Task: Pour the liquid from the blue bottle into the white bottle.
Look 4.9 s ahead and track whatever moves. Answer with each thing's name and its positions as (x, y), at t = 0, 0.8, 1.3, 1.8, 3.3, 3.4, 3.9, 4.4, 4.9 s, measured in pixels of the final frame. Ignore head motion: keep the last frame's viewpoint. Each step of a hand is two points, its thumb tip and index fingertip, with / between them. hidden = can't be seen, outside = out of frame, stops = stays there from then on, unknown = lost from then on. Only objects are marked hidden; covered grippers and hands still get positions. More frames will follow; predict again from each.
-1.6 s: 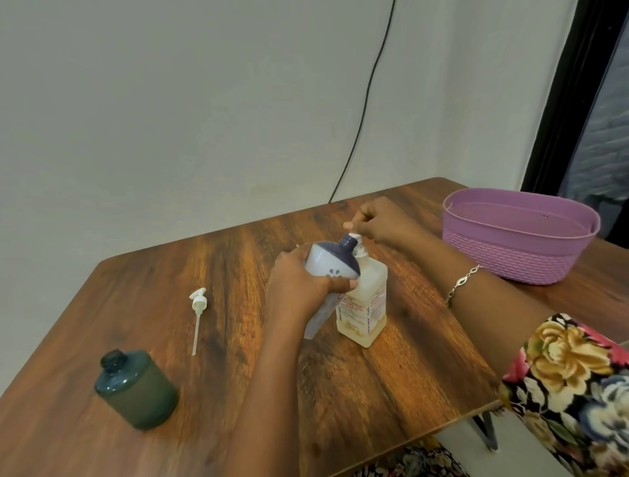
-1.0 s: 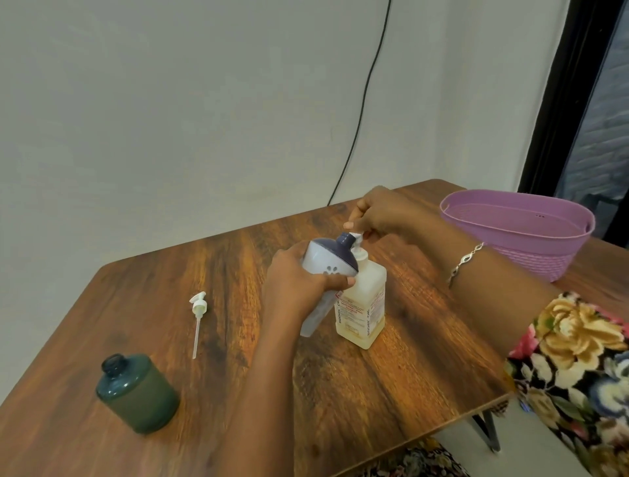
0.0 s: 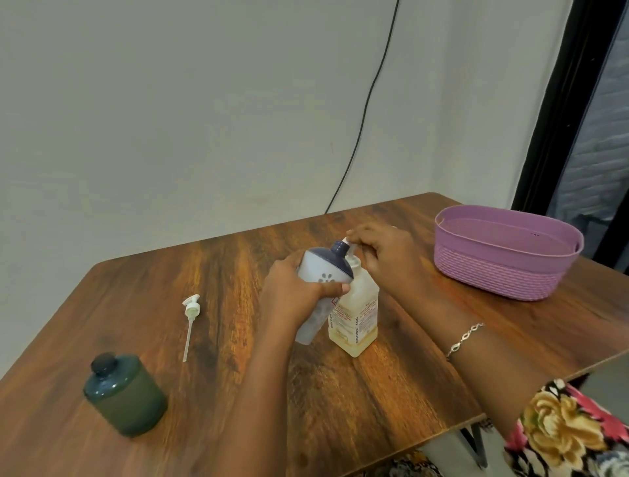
left hand: (349, 282)/(323, 260) (351, 285)/(322, 256) (348, 290)/(320, 257) (349, 290)/(318, 259) (339, 293)/(302, 260) (342, 293)/(304, 261) (343, 292)/(306, 261) stops
right hand: (361, 246)/(347, 240) (362, 236)/(346, 240) (360, 245)/(343, 250) (360, 242)/(347, 250) (358, 235)/(344, 243) (355, 236)/(344, 245) (356, 239)/(346, 247) (357, 248)/(348, 256) (360, 247)/(347, 256)

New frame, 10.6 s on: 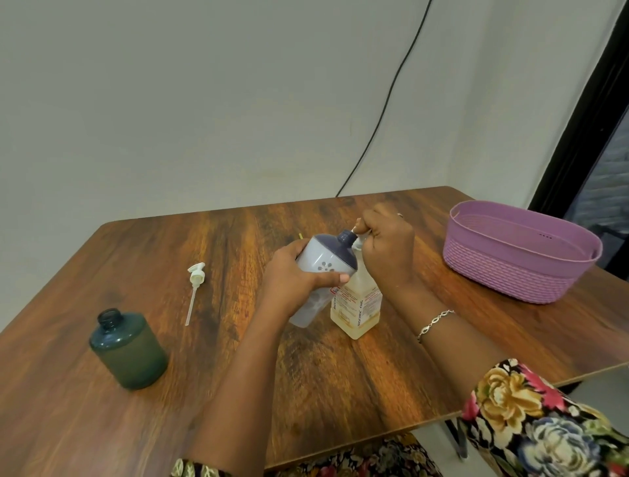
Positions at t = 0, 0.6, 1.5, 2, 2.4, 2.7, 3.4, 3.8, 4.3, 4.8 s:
right hand: (372, 228)/(362, 236) (370, 232)/(361, 238) (373, 224)/(360, 229) (375, 225)/(357, 229) (368, 223)/(350, 220) (368, 238)/(353, 227) (370, 234)/(351, 221) (373, 236)/(354, 226) stops

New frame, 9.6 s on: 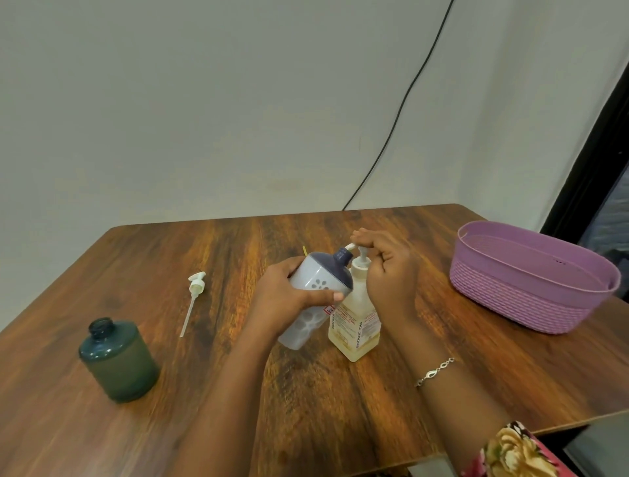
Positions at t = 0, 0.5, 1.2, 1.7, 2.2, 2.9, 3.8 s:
right hand: (377, 246)/(354, 234) (377, 249)/(353, 235) (374, 253)/(352, 240) (377, 252)/(352, 239) (379, 244)/(354, 234) (374, 260)/(352, 243) (378, 250)/(353, 237)

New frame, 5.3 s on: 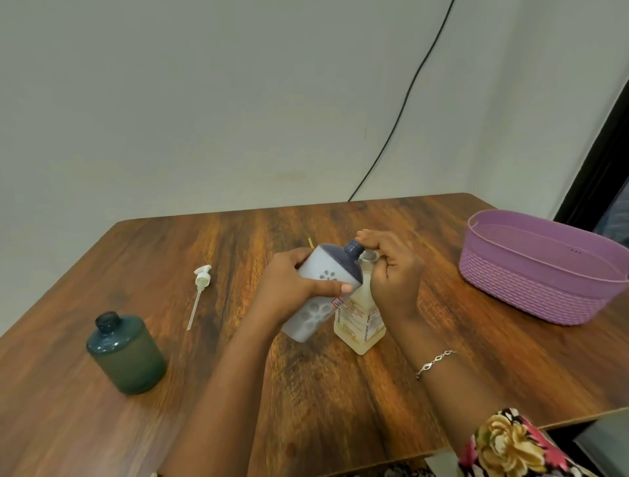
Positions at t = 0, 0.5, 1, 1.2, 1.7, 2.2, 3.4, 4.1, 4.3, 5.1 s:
right hand: (384, 252)/(358, 234) (385, 250)/(361, 235) (382, 249)/(358, 233) (382, 246)/(357, 232) (385, 254)/(360, 235) (387, 251)/(362, 236) (383, 249)/(359, 236) (387, 233)/(360, 225) (387, 251)/(360, 234) (386, 251)/(360, 233)

